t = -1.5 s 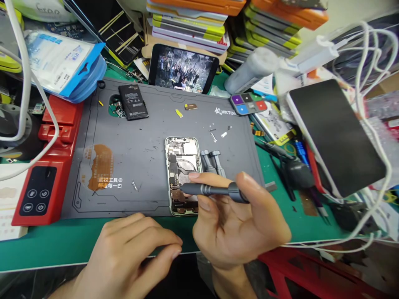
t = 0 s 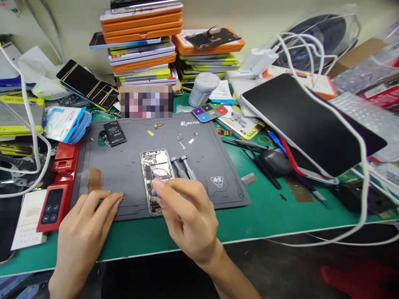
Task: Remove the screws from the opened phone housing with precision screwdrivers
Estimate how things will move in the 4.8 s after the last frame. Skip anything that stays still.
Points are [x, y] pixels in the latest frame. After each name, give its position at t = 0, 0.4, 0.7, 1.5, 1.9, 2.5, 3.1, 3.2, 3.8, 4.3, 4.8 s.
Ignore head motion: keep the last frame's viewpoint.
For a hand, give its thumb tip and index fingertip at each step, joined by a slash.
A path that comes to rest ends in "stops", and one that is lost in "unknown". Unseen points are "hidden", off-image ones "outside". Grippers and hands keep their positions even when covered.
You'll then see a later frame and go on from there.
grey precision screwdriver: [156, 192] [158, 193] [157, 192] [192, 190] [188, 190] [188, 191] [192, 191] [194, 191] [206, 191] [206, 190] [146, 208]
left hand: [116, 204]/[119, 194] [121, 212]/[126, 202] [123, 214]/[129, 207] [128, 214]/[134, 209] [133, 216]/[136, 208] [128, 221]/[142, 210] [135, 212]/[138, 208] [141, 208]/[143, 205] [150, 207]/[153, 203] [147, 208]/[153, 202] [95, 207]/[95, 205]
right hand: [166, 193]/[154, 185] [163, 194]/[155, 188] [159, 194]/[155, 183] [183, 197]/[216, 179] [180, 199]/[209, 181] [179, 201]/[209, 181] [182, 201]/[211, 179] [184, 200]/[218, 180] [192, 199]/[235, 177] [192, 198]/[232, 177] [157, 217]/[149, 215]

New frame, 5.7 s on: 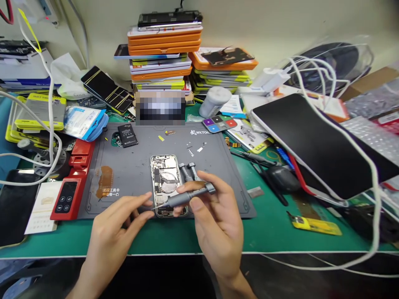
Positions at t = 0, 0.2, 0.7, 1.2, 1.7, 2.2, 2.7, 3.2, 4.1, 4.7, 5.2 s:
grey precision screwdriver: [186, 197] [190, 195] [190, 195] [188, 195] [190, 193] [189, 193] [189, 195] [188, 196] [198, 191] [189, 201] [186, 199]
left hand: [147, 211]/[152, 195] [153, 212]/[160, 208] [155, 216]/[162, 214] [155, 220]/[164, 215] [153, 218]/[165, 211] [153, 219]/[165, 211] [155, 219]/[166, 212] [154, 222]/[168, 213] [150, 215]/[163, 206] stops
right hand: [196, 199]/[198, 176] [198, 197]/[202, 173] [199, 193]/[202, 172] [198, 193]/[198, 170] [199, 191]/[199, 171] [198, 192]/[197, 171] [197, 192]/[196, 172] [196, 193]/[195, 172] [205, 189]/[208, 168] [183, 209]/[203, 189] [179, 208]/[196, 186]

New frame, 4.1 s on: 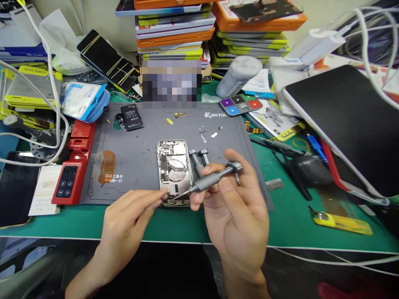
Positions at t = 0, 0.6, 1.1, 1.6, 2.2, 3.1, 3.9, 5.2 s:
grey precision screwdriver: [211, 180] [201, 191] [196, 189] [184, 191] [183, 194] [183, 191] [261, 216] [198, 200]
left hand: [154, 203]/[168, 195] [156, 202]/[166, 192] [157, 203]/[165, 192] [155, 204]/[164, 194] [154, 203]/[163, 195] [151, 203]/[162, 197] [157, 212]/[158, 222] [166, 219]/[168, 218]
right hand: [220, 178]/[226, 154] [191, 199]/[223, 178] [186, 197]/[212, 175] [187, 195]/[198, 176] [192, 197]/[190, 182] [177, 194]/[182, 180] [235, 212]/[313, 194] [194, 210]/[217, 175]

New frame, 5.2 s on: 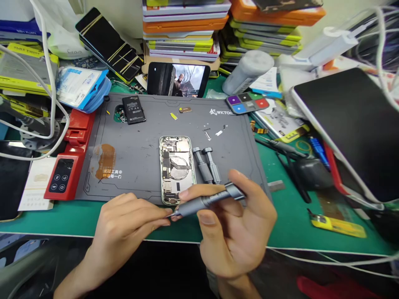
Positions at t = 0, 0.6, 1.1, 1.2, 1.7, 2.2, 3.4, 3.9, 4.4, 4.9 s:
grey precision screwdriver: [207, 201] [204, 198] [205, 197] [205, 197] [210, 194] [196, 199] [181, 194] [177, 192] [180, 190] [250, 159]
left hand: [167, 218]/[168, 217] [168, 222]/[171, 221] [171, 229]/[174, 225] [173, 231]/[174, 224] [174, 232]/[171, 227] [168, 225]/[143, 241] [163, 218]/[144, 238] [163, 217]/[146, 237] [164, 216]/[147, 236] [163, 213]/[162, 213]
right hand: [199, 210]/[233, 175] [199, 209]/[227, 170] [203, 205]/[226, 165] [205, 204]/[227, 163] [211, 201]/[233, 161] [178, 202]/[216, 187] [177, 199]/[185, 176] [191, 196]/[180, 183] [182, 193]/[182, 175] [242, 165]/[271, 139]

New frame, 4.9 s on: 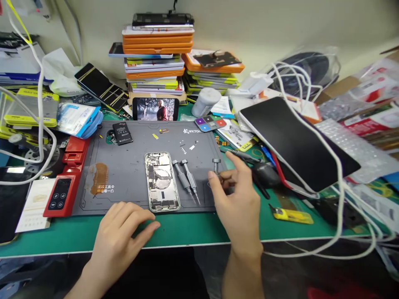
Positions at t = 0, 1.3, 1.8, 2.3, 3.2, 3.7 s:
grey precision screwdriver: [216, 169] [194, 184] stops
small white cardboard box: hidden outside outside [45, 231] [126, 246] [107, 237]
right hand: [211, 174]/[227, 153] [204, 186]/[203, 169] [209, 186]/[208, 169] [214, 207]/[208, 188] [146, 213]/[135, 204] [124, 222]/[117, 222]

